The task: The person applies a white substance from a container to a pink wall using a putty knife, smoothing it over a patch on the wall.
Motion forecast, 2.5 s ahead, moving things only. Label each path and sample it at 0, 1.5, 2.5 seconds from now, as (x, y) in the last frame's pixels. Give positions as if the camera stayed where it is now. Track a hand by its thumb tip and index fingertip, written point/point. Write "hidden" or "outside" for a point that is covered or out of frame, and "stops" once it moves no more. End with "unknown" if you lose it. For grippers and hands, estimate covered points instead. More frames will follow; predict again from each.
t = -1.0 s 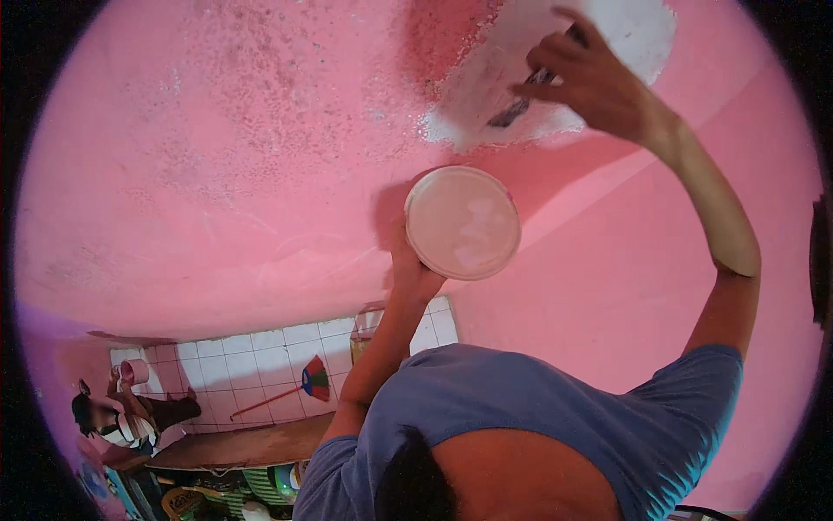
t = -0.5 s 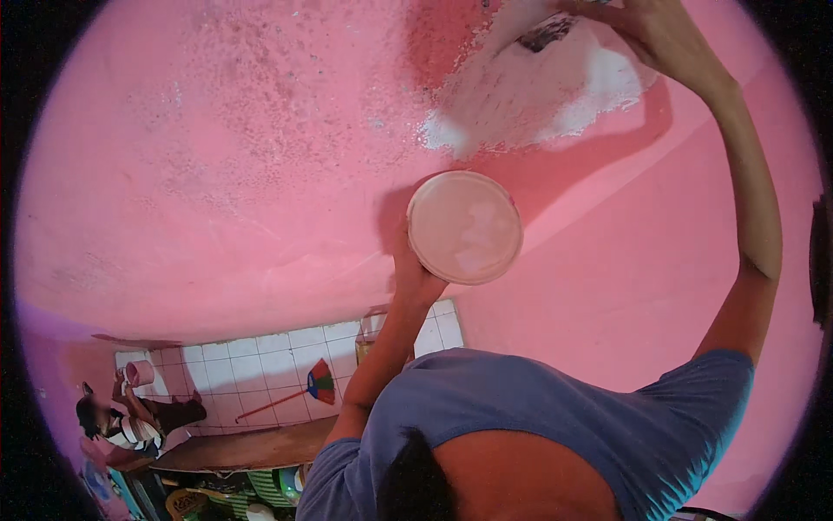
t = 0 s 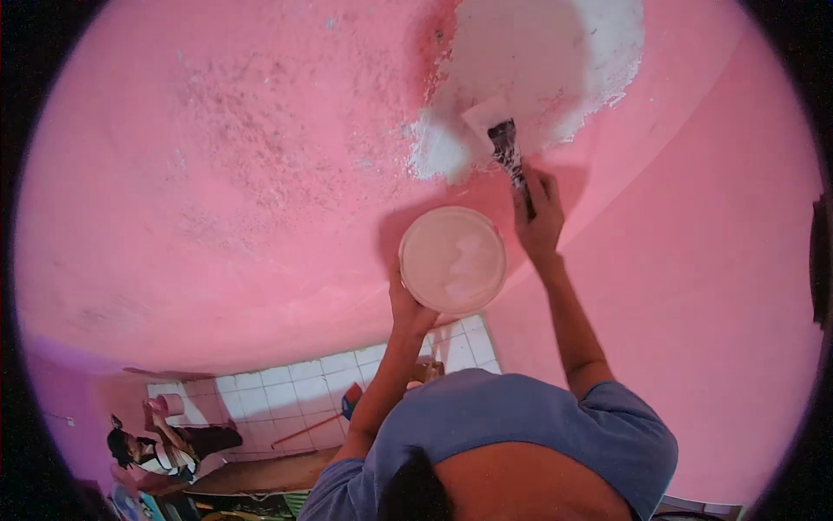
round plastic putty container: (452, 259) (416, 291) (428, 289)
putty knife with black handle: (505, 146) (483, 135) (473, 161)
left hand: (398, 260)/(420, 241) (363, 287)/(392, 276) (381, 282)/(408, 274)
right hand: (516, 187)/(519, 162) (471, 183)/(481, 158) (469, 203)/(475, 178)

